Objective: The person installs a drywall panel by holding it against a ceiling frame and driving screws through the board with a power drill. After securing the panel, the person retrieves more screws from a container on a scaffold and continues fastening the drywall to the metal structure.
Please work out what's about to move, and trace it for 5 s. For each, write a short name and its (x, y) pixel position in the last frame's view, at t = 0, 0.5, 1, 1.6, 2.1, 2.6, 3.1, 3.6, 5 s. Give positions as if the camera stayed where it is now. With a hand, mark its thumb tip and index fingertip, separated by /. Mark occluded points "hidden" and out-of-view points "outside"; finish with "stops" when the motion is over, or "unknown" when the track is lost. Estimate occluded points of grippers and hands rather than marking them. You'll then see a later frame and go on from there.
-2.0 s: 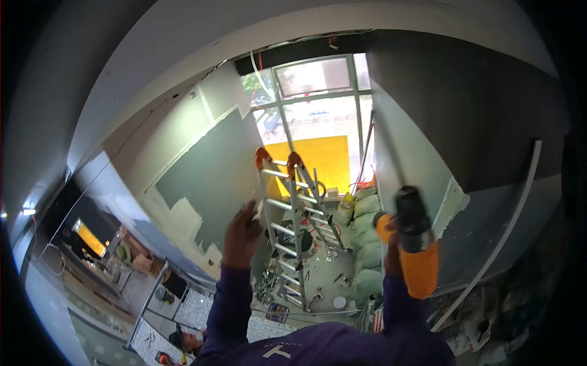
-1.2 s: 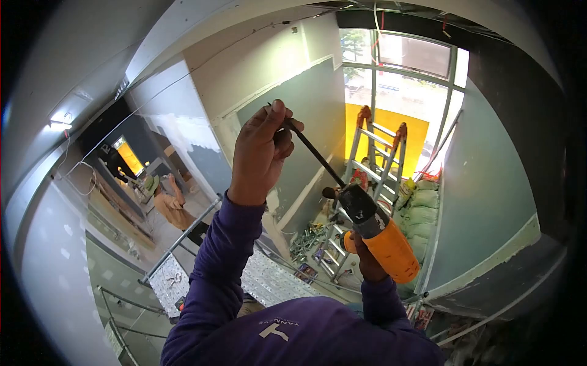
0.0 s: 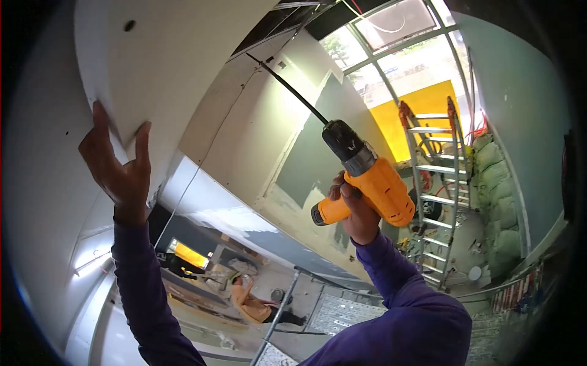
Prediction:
orange cordless drill: (369, 179) (368, 191) (369, 193) (353, 157) (350, 149) (338, 146) (331, 148) (325, 143) (303, 170)
small black screw: (251, 57) (290, 73) (275, 73) (257, 46) (253, 46) (238, 49) (237, 47) (240, 45) hidden
left hand: (144, 123)/(102, 103) (203, 112)/(223, 101) (192, 102)/(212, 76) (191, 100)/(216, 69) (194, 93)/(223, 60) (195, 93)/(225, 60) (197, 91)/(226, 60) (195, 90)/(225, 62) (201, 120)/(207, 120)
right hand: (343, 190)/(346, 174) (346, 199)/(348, 186) (342, 200)/(345, 186) (329, 168)/(331, 154) (327, 161)/(329, 148) (316, 158)/(320, 145) (306, 154)/(306, 152) (298, 147)/(300, 146) (286, 179)/(290, 168)

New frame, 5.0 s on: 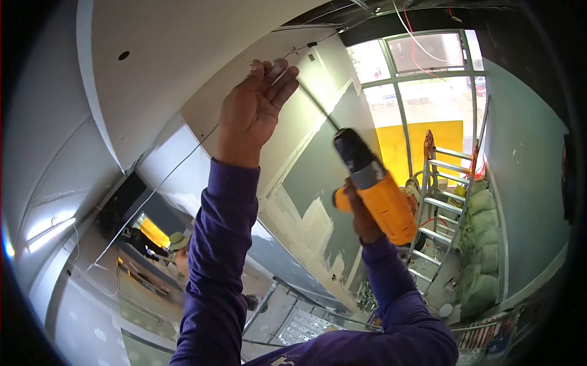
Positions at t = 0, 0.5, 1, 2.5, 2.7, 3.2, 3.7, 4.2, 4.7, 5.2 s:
orange cordless drill: (374, 187) (325, 180) (324, 171) (304, 159) (307, 159) (307, 160) (306, 160) (305, 161) (335, 157) (307, 277)
small black screw: hidden (235, 68) (249, 56) (245, 46) (246, 45) (247, 44) hidden hidden hidden hidden
left hand: (256, 65)/(267, 67) (236, 73)/(247, 74) (212, 71)/(218, 54) (211, 72)/(221, 58) (211, 72)/(222, 58) (210, 73)/(221, 59) (210, 73)/(221, 59) (208, 73)/(217, 60) (228, 138)/(236, 121) outside
right hand: (349, 193)/(354, 179) (304, 188)/(308, 176) (300, 176)/(305, 164) (279, 158)/(284, 150) (285, 157)/(289, 152) (286, 159)/(293, 151) (285, 162)/(295, 150) (293, 166)/(302, 148) (315, 155)/(320, 144) (315, 289)/(309, 283)

